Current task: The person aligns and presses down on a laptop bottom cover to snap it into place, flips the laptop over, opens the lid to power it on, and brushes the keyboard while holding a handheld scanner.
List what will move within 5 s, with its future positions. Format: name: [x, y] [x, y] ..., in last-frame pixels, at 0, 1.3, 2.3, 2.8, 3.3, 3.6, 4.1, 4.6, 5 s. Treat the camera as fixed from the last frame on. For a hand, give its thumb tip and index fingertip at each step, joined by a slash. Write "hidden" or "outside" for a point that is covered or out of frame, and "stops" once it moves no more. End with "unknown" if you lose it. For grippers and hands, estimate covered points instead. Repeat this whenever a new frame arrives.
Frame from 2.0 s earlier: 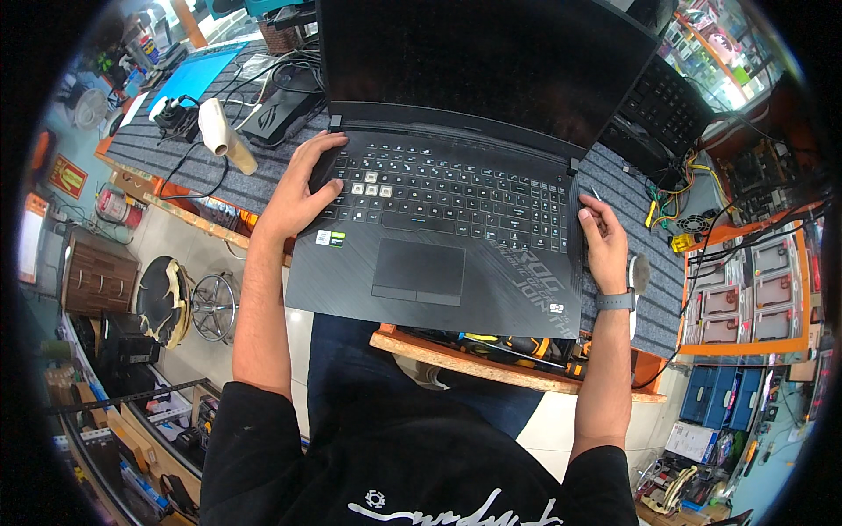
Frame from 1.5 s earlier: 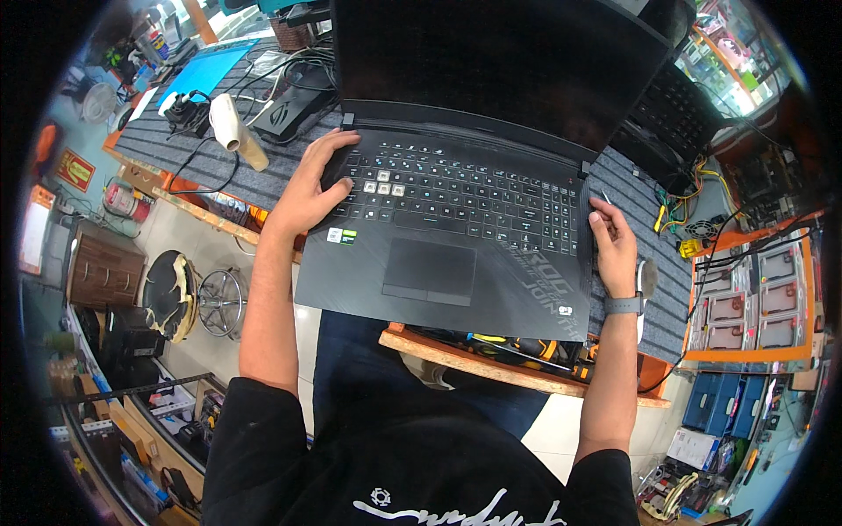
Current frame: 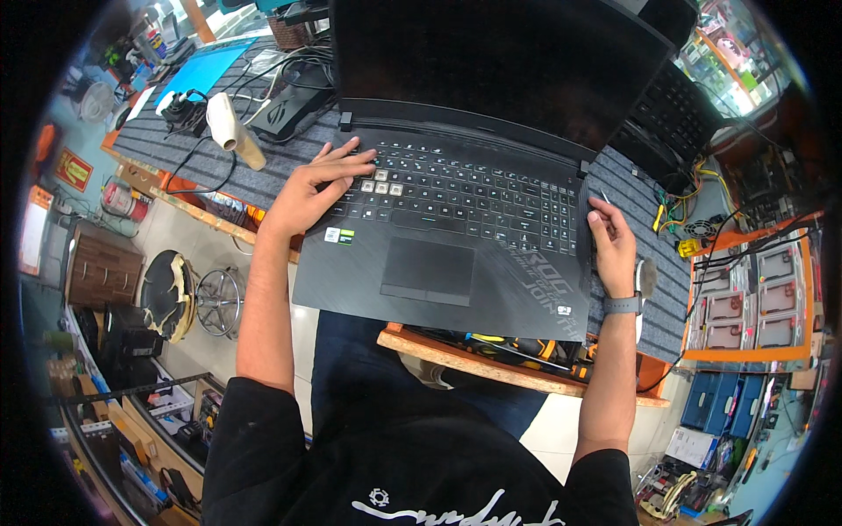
white cleaning brush: [645, 287] [645, 287] [644, 292] [643, 295] [641, 306] [654, 307] outside [373, 94] [443, 71]
left hand: [348, 182]/[371, 164] [335, 163]/[338, 135] [333, 132]/[329, 109] [334, 78]/[362, 81] [340, 77]/[364, 84] [343, 76]/[370, 82] [327, 77]/[374, 78] stops
right hand: [592, 215]/[591, 200] [591, 215]/[590, 200] [646, 298]/[658, 297] [661, 298]/[664, 296] [645, 325]/[650, 322] [660, 327]/[666, 319] [498, 31]/[493, 23] [422, 70]/[427, 63] [498, 64]/[499, 60]

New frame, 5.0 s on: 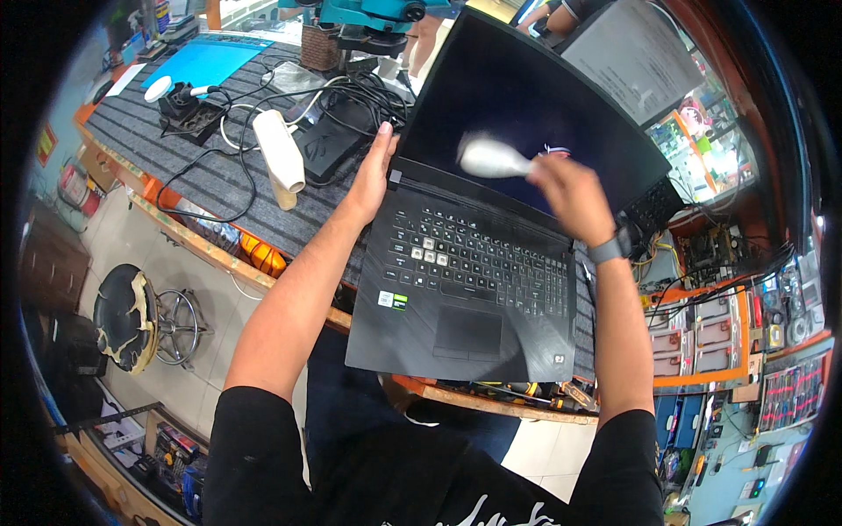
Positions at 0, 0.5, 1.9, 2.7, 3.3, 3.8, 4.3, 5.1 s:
white cleaning brush: [507, 162] [573, 131] [590, 228] [645, 136] [470, 136] [615, 252] [630, 316] [626, 314]
cream handheld air blower (scanner-shaped): [280, 156] [280, 156] [280, 156] [280, 156] [280, 156] [280, 156] [280, 156] [290, 201]
left hand: [372, 124]/[403, 132] [376, 121]/[406, 131] [360, 124]/[399, 132] [358, 126]/[391, 130] [369, 122]/[410, 133] [375, 127]/[401, 133] [273, 207]/[244, 169] [264, 203]/[291, 189]
right hand: [541, 160]/[539, 154] [575, 166]/[576, 162] [613, 231]/[612, 227] [667, 141]/[668, 131] [495, 160]/[506, 160] [625, 269]/[628, 269] [627, 330]/[620, 329] [624, 328]/[615, 327]

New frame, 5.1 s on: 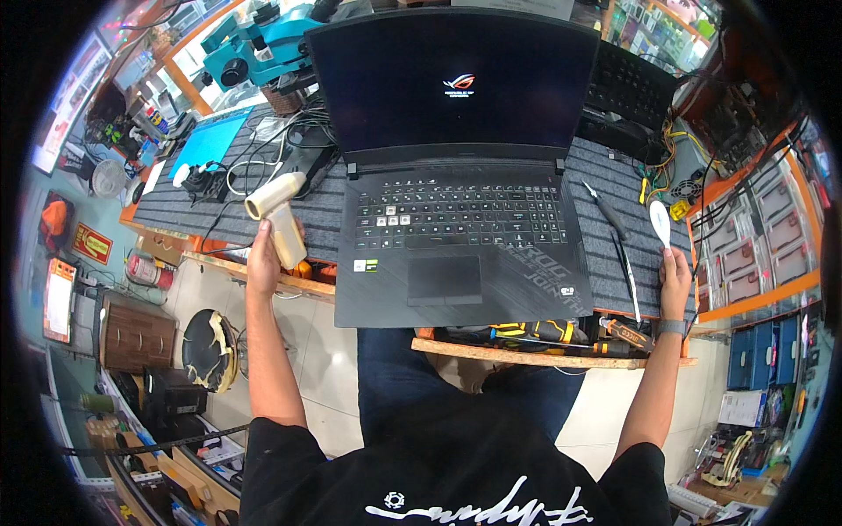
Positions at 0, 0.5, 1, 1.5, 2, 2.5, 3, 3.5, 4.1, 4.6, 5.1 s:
white cleaning brush: [663, 231] [672, 230] [573, 191] [398, 218] [408, 214] [498, 216] [452, 265] [454, 305] [572, 264] [545, 219] [508, 207]
cream handheld air blower (scanner-shaped): [279, 213] [321, 195] [339, 189] [304, 207] [308, 211] [307, 211] [307, 213] [356, 292] [410, 280] [408, 239] [401, 214]
left hand: [265, 221]/[287, 205] [297, 198]/[331, 193] [318, 187]/[344, 178] [289, 208]/[319, 197] [284, 213]/[317, 205] [284, 213]/[315, 205] [283, 215]/[316, 208] [338, 299]/[363, 289] [383, 284]/[409, 269] [387, 237]/[411, 238] [383, 210]/[404, 218]
right hand: [669, 250]/[662, 251] [677, 249]/[671, 245] [591, 202]/[589, 190] [422, 237]/[430, 233] [417, 244]/[428, 235] [520, 237]/[519, 225] [496, 278]/[490, 264] [491, 331]/[479, 311] [566, 307]/[566, 291] [555, 249]/[557, 235] [534, 222]/[529, 208]

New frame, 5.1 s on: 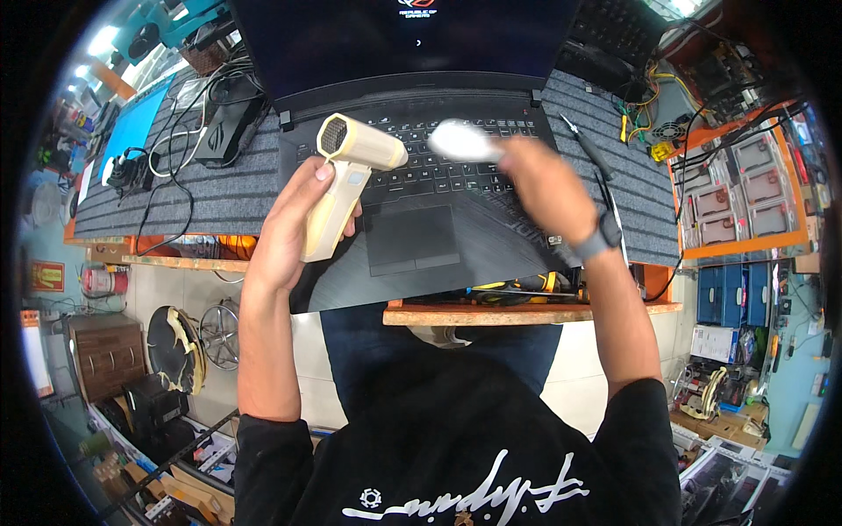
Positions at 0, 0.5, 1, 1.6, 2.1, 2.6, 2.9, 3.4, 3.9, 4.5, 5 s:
white cleaning brush: [478, 145] [435, 145] [351, 134] [355, 197] [380, 138] [499, 118] [397, 126] [539, 174] [554, 179] [531, 136] [352, 139]
cream handheld air blower (scanner-shaped): [349, 168] [312, 165] [238, 182] [250, 179] [255, 174] [245, 177] [265, 162] [315, 155] [329, 163] [299, 161] [228, 181]
left hand: [324, 165]/[353, 171] [286, 162]/[317, 169] [214, 181]/[247, 181] [226, 180]/[255, 175] [230, 173]/[262, 170] [223, 172]/[255, 167] [237, 160]/[268, 162] [291, 150]/[325, 155] [304, 154]/[337, 158] [275, 154]/[306, 161] [203, 182]/[232, 182]
right hand: [511, 162]/[504, 146] [463, 162]/[452, 147] [379, 152]/[373, 141] [389, 164]/[377, 155] [408, 137]/[397, 125] [524, 125]/[512, 114] [435, 129]/[424, 118] [561, 184]/[550, 167] [562, 212]/[561, 190] [536, 158]/[536, 145] [377, 158]/[372, 142]

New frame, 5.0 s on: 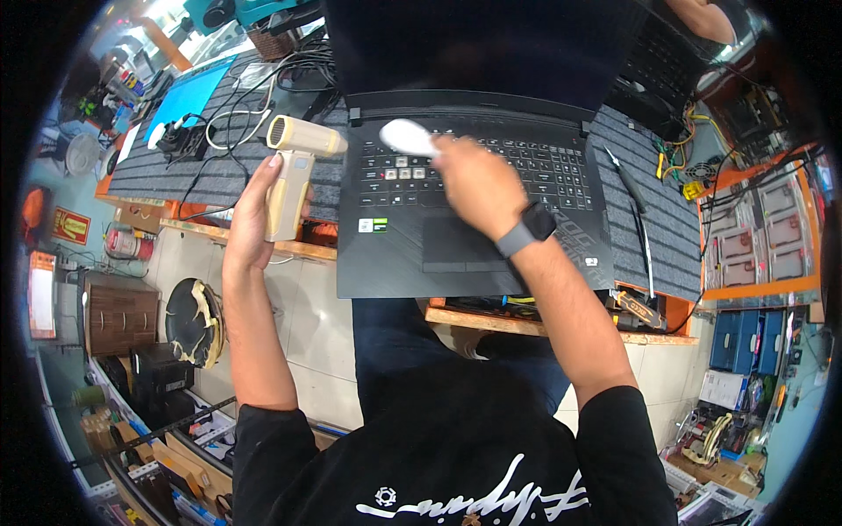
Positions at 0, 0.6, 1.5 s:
white cleaning brush: [420, 143] [443, 179] [511, 160]
cream handheld air blower (scanner-shaped): [297, 160] [309, 170] [322, 172]
left hand: [274, 156]/[300, 162] [287, 165]/[312, 174] [292, 168]/[320, 171]
right hand: [441, 164]/[437, 149] [480, 191]/[471, 176] [529, 195]/[529, 176]

